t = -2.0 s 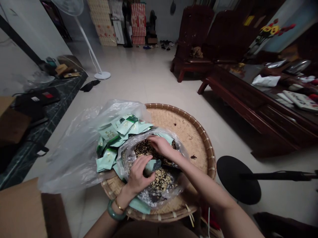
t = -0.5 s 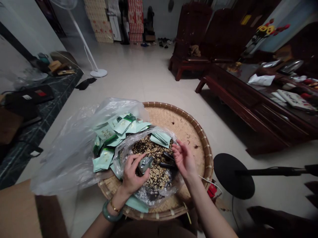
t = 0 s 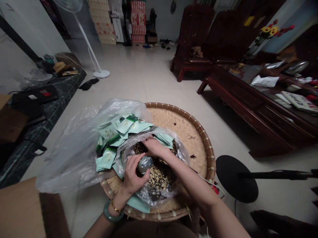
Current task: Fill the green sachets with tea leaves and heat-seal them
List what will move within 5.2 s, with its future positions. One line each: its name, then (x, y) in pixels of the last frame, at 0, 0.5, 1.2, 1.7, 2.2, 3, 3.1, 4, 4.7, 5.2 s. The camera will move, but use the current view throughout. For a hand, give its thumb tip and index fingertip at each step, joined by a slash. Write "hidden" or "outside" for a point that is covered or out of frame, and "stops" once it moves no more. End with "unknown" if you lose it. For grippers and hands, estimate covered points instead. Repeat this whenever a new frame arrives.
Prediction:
green tea sachet: (144, 165) (138, 163) (135, 164) (137, 165) (136, 165) (140, 166) (142, 166) (147, 165) (147, 164) (136, 157)
left hand: (145, 166)/(146, 154) (141, 164)/(139, 153) (138, 167)/(137, 154) (139, 167)/(139, 155) (139, 168)/(138, 155) (144, 166)/(142, 154) (145, 166)/(144, 154) (150, 167)/(148, 152) (151, 165)/(147, 150) (141, 158)/(135, 146)
right hand: (146, 154)/(138, 141) (142, 157)/(137, 140) (145, 162)/(143, 152) (138, 155)/(134, 142) (154, 161)/(146, 153) (158, 146)/(154, 146) (161, 144)/(156, 146) (167, 147)/(154, 145) (156, 155)/(149, 148) (147, 173)/(141, 161)

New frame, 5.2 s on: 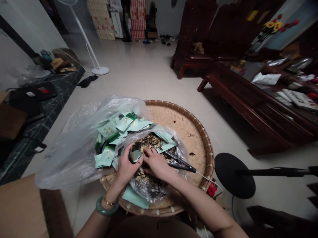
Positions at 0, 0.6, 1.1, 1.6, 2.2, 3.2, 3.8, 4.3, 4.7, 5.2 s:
green tea sachet: (135, 154) (139, 155) (145, 160) (145, 160) (146, 162) (145, 163) (149, 162) (148, 160) (148, 158) (149, 154)
left hand: (140, 155)/(134, 143) (143, 157)/(139, 145) (149, 162)/(147, 147) (148, 161)/(144, 146) (148, 165)/(146, 148) (152, 164)/(153, 158) (154, 165)/(155, 157) (154, 161)/(154, 154) (155, 162)/(155, 154) (158, 158)/(156, 150)
right hand: (146, 170)/(140, 159) (154, 155)/(151, 151) (152, 158)/(144, 149) (155, 159)/(150, 156) (150, 166)/(150, 162) (155, 164)/(146, 163) (162, 160)/(159, 159) (155, 158)/(151, 158) (158, 157)/(150, 155) (155, 155)/(155, 154)

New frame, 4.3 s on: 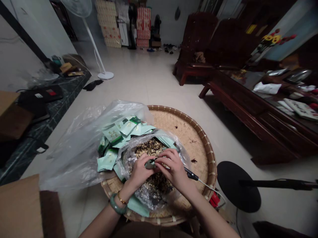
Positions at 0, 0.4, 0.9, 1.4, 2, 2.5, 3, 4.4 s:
green tea sachet: (151, 165) (151, 163) (152, 159) (156, 159) (152, 167) (156, 163) (152, 161) (139, 159)
left hand: (157, 166)/(157, 159) (157, 167)/(157, 159) (160, 163)/(159, 155) (159, 169)/(158, 161) (151, 164)/(156, 166) (160, 173)/(159, 163) (158, 171)/(155, 162) (147, 163)/(145, 155)
right hand: (158, 163)/(155, 163) (161, 162)/(153, 160) (158, 160)/(158, 159) (162, 157)/(161, 157) (159, 180)/(157, 171) (161, 158)/(161, 158) (155, 155)/(155, 155) (151, 162)/(148, 162)

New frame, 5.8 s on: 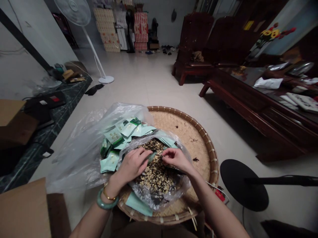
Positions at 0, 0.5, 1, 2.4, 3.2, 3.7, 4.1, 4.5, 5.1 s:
green tea sachet: (151, 157) (152, 160) (149, 160) (149, 162) (153, 160) (155, 164) (157, 165) (156, 168) (158, 171)
left hand: (146, 159)/(152, 153) (150, 160)/(151, 160) (150, 163)/(149, 163) (150, 165)/(148, 165) (156, 167)/(156, 155) (162, 168)/(162, 164) (161, 170)/(162, 161) (162, 171)/(163, 164) (165, 170)/(164, 165)
right hand: (161, 159)/(162, 157) (156, 158)/(156, 155) (153, 158)/(149, 158) (153, 167)/(148, 164) (160, 157)/(154, 141) (165, 164)/(156, 152) (165, 164)/(160, 163) (163, 167)/(160, 168) (163, 159)/(162, 160)

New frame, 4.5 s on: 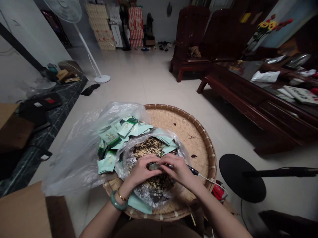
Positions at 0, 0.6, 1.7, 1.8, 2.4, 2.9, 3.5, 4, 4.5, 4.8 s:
black handheld heat sealer: (190, 169) (190, 169) (190, 169) (190, 169) (176, 165) (182, 159) (168, 158) (177, 149) (166, 157) (166, 156)
left hand: (160, 169)/(161, 163) (162, 168)/(162, 163) (161, 157)/(162, 160) (160, 156)/(162, 160) (161, 161)/(161, 157) (161, 166)/(160, 162) (165, 172)/(163, 170) stops
right hand: (161, 166)/(157, 166) (160, 158)/(160, 158) (163, 150)/(166, 155) (163, 150)/(166, 155) (176, 170)/(172, 156) (181, 166)/(178, 154) (169, 164)/(165, 158) (172, 157)/(170, 153) (163, 162)/(162, 156) (163, 163)/(163, 153)

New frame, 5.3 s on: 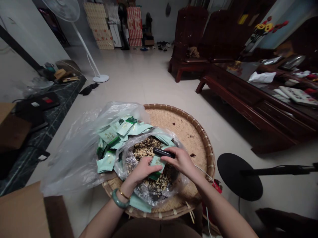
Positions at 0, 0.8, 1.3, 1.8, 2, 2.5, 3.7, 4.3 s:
green tea sachet: (157, 167) (155, 163) (155, 171) (102, 134) (104, 144) stops
black handheld heat sealer: (164, 153) (174, 162) (172, 165) stops
green tea sachet: (168, 147) (168, 147) (168, 147) (168, 147) (165, 151) hidden (161, 166) (163, 170)
left hand: (163, 168)/(161, 168) (162, 167)/(159, 163) (157, 159)/(159, 162) (127, 122)/(129, 117) (136, 131)/(139, 125) (143, 137)/(141, 125) (154, 164)/(155, 160) (153, 167)/(157, 164)
right hand: (161, 158)/(161, 152) (172, 164)/(173, 154) (158, 161)/(158, 164) (173, 154)/(168, 149) (172, 154)/(168, 151) (164, 149)/(159, 148) (165, 152)/(165, 154) (161, 169)/(159, 169)

